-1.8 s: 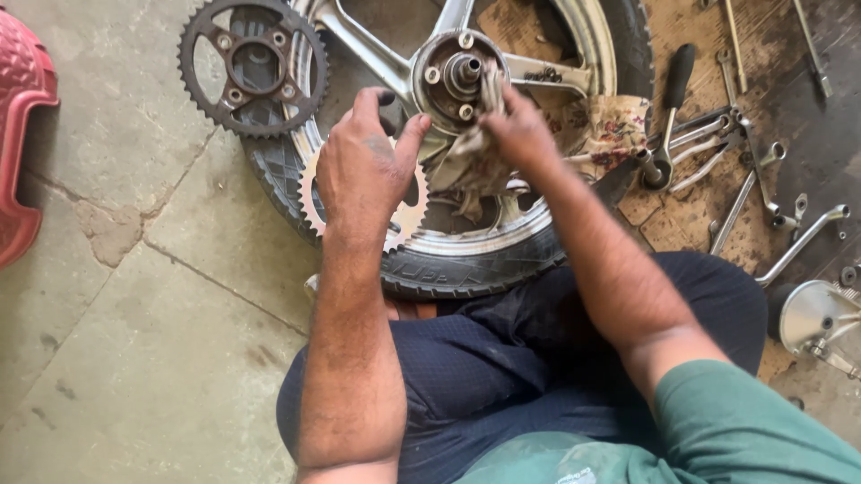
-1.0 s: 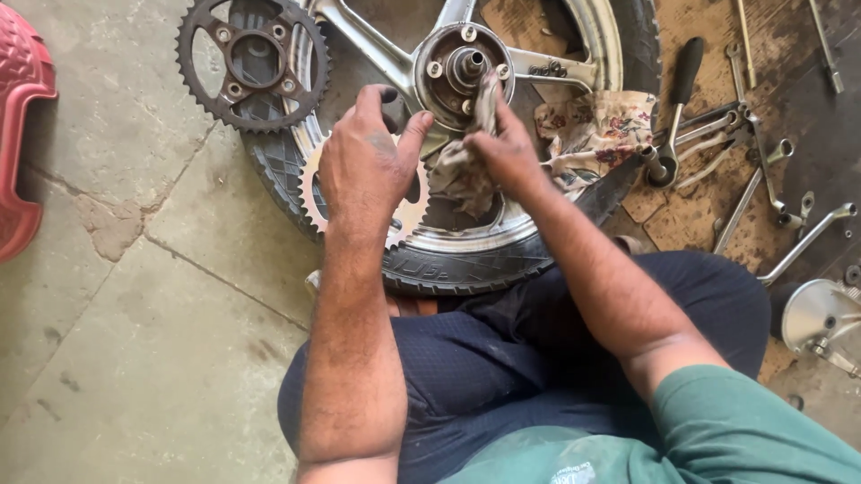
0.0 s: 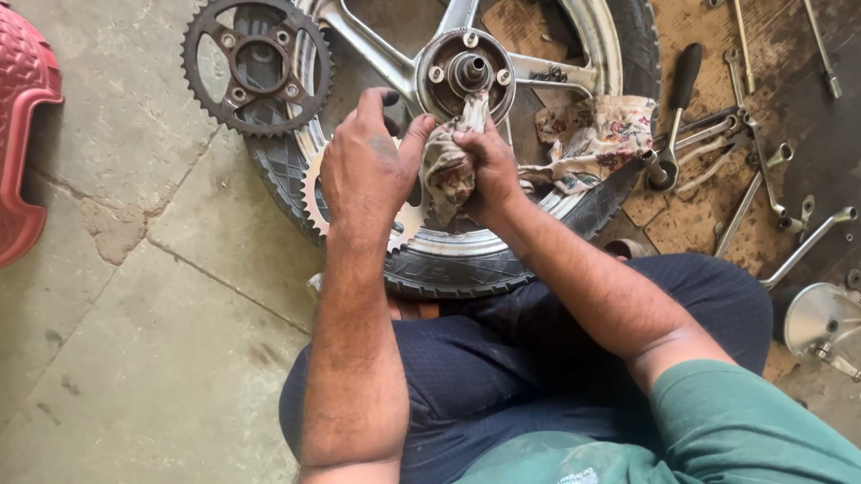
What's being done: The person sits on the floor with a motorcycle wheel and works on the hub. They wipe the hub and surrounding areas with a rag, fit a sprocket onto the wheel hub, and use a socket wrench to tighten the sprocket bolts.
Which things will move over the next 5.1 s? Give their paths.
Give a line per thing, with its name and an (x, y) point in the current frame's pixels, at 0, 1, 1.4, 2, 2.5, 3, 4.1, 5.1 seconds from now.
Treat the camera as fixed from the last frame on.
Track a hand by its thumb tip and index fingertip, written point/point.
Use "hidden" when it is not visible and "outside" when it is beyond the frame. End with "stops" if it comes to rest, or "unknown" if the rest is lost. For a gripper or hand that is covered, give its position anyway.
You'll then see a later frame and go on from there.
stained floral rag: (451, 164) (498, 137) (502, 132) (494, 123) (489, 144) (498, 147) (485, 64) (500, 65)
left hand: (429, 117)/(386, 98) (432, 110)/(387, 92) (429, 113)/(385, 93) (427, 105)/(384, 88) stops
right hand: (462, 138)/(457, 97) (501, 76)/(478, 35) (498, 89)/(466, 52) (505, 94)/(538, 17) (473, 93)/(492, 66) (508, 123)/(532, 104) (475, 119)/(490, 91) (476, 128)/(470, 102)

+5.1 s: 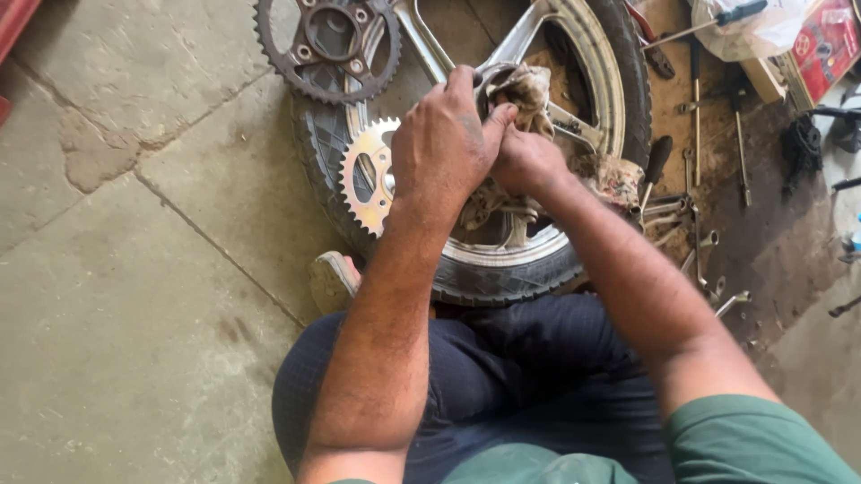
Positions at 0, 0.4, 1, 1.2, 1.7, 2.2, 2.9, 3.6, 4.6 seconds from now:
stained floral rag: (525, 105) (524, 102) (524, 114) (521, 99) (537, 143) (512, 174) (518, 142) (518, 148) (525, 149)
right hand: (489, 151)/(488, 128) (474, 150)/(497, 105) (522, 164)/(519, 117) (508, 144)/(507, 101) (591, 115)/(577, 104) (546, 165)/(539, 149) (475, 181)/(471, 155) (499, 194)/(495, 159) (501, 182)/(506, 151)

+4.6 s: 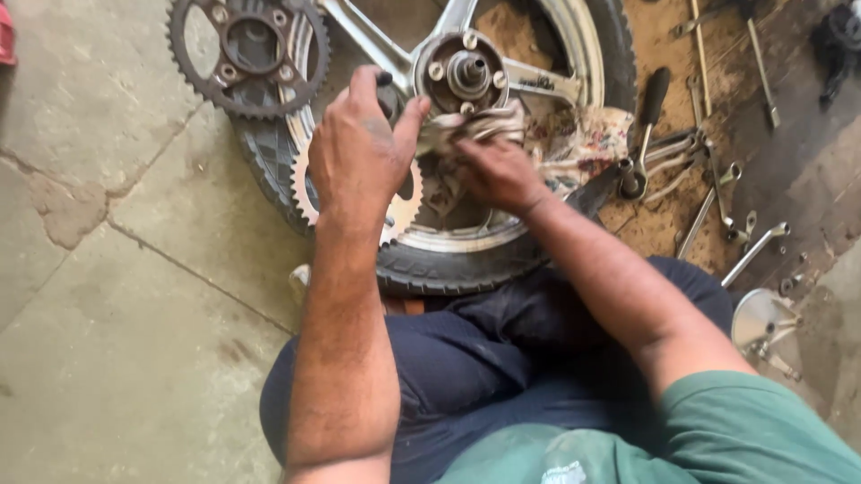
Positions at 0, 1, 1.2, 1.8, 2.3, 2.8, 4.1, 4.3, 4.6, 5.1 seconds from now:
stained floral rag: (478, 132) (489, 142) (496, 144) (499, 156) (527, 122) (499, 137) (478, 164) (465, 177) (447, 173) (441, 161)
left hand: (423, 104)/(380, 84) (419, 100)/(374, 83) (415, 99)/(374, 83) (417, 96)/(375, 79) (417, 103)/(375, 84) (415, 102)/(369, 81) (421, 107)/(381, 88) (428, 110)/(390, 86) (440, 109)/(400, 80) (433, 119)/(392, 92)
right hand: (461, 171)/(457, 139) (446, 15)/(433, 21) (444, 15)/(431, 22) (508, 58)/(503, 52) (576, 44)/(572, 9) (443, 70)/(421, 48) (433, 60)/(422, 36) (446, 78)/(451, 52) (441, 47)/(438, 20) (432, 48)/(438, 26)

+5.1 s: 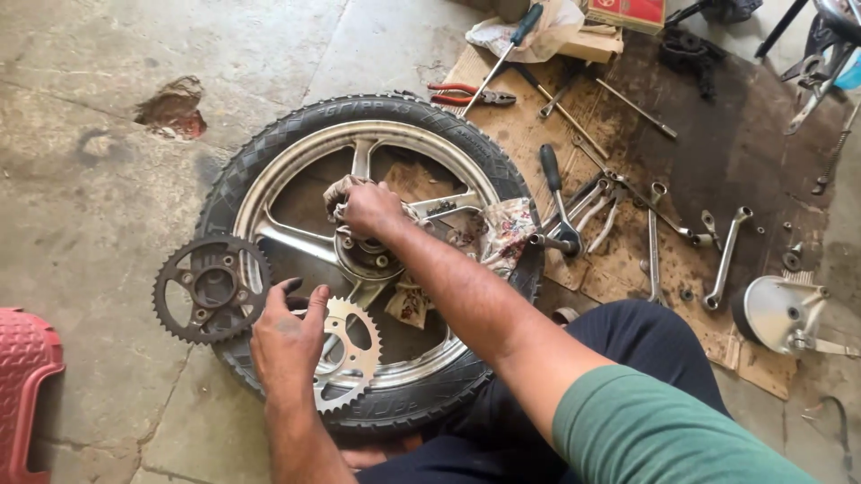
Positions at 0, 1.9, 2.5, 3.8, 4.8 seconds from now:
stained floral rag: (406, 285) (373, 237) (373, 237) (417, 233) (426, 231)
left hand: (322, 290)/(293, 282) (331, 301)/(294, 287) (369, 304)/(316, 264) (377, 306)/(319, 261) (364, 257)/(360, 235)
right hand: (343, 220)/(345, 201) (542, 170)/(533, 140) (383, 275)/(367, 221) (383, 223)/(376, 213) (386, 247)/(381, 240)

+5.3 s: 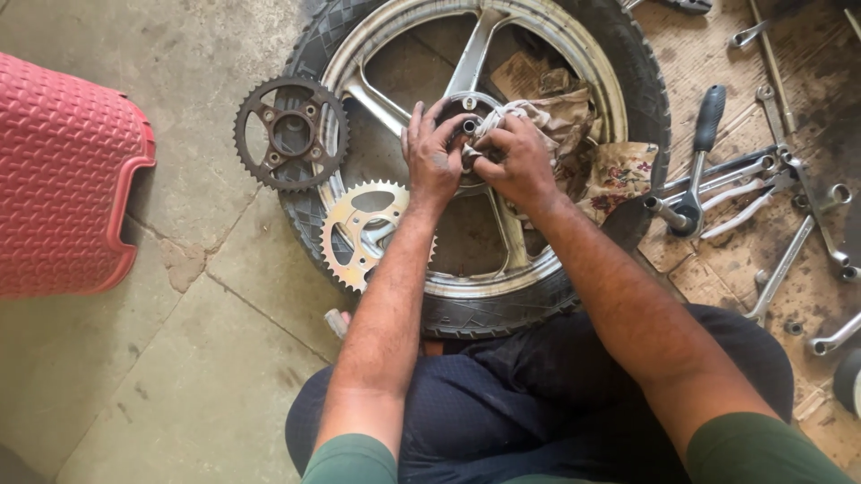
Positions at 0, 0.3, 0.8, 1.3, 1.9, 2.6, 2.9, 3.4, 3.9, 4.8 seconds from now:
stained floral rag: (552, 128) (550, 133) (550, 131) (585, 165) (510, 252) stops
left hand: (464, 139)/(469, 118) (470, 137)/(467, 118) (465, 138)/(473, 112) (460, 140)/(470, 99) (415, 196)/(408, 167) (412, 169)/(399, 149) (412, 171)/(397, 153) (419, 173)/(401, 154) (421, 174)/(402, 157) (427, 177)/(407, 158)
right hand: (480, 160)/(482, 145) (487, 145)/(488, 125) (498, 141)/(495, 115) (602, 144)/(581, 136) (491, 144)/(487, 125) (478, 134)/(487, 126) (483, 128)/(488, 125) (560, 92)/(551, 76) (481, 121)/(487, 116) (481, 126)/(474, 108)

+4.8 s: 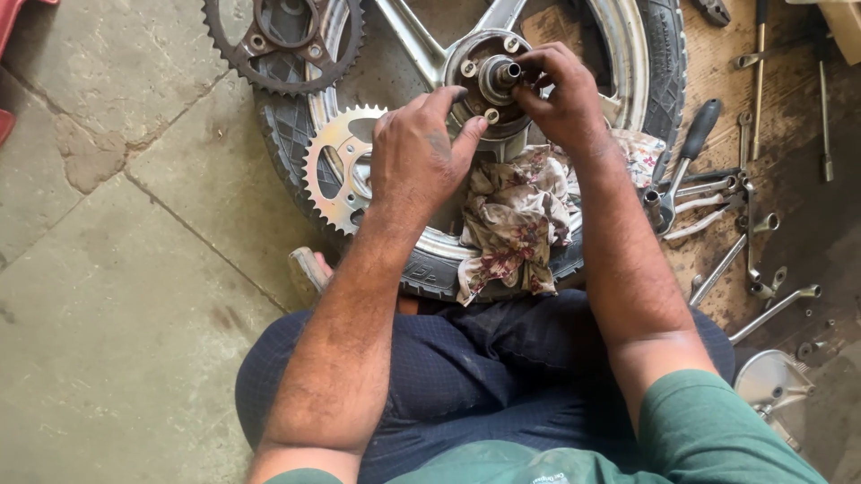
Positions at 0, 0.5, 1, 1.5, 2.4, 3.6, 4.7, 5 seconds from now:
left hand: (484, 123)/(459, 95) (484, 121)/(457, 92) (478, 109)/(449, 80) (473, 92)/(437, 62) (472, 84)/(436, 55) (472, 91)/(438, 63) (480, 96)/(452, 70) (479, 97)/(450, 72)
right hand: (517, 87)/(519, 63) (525, 62)/(527, 62) (534, 56)/(530, 48) (509, 87)/(513, 69) (563, 78)/(562, 84) (578, 37)/(584, 43) (572, 87)/(581, 60) (546, 78)/(554, 87)

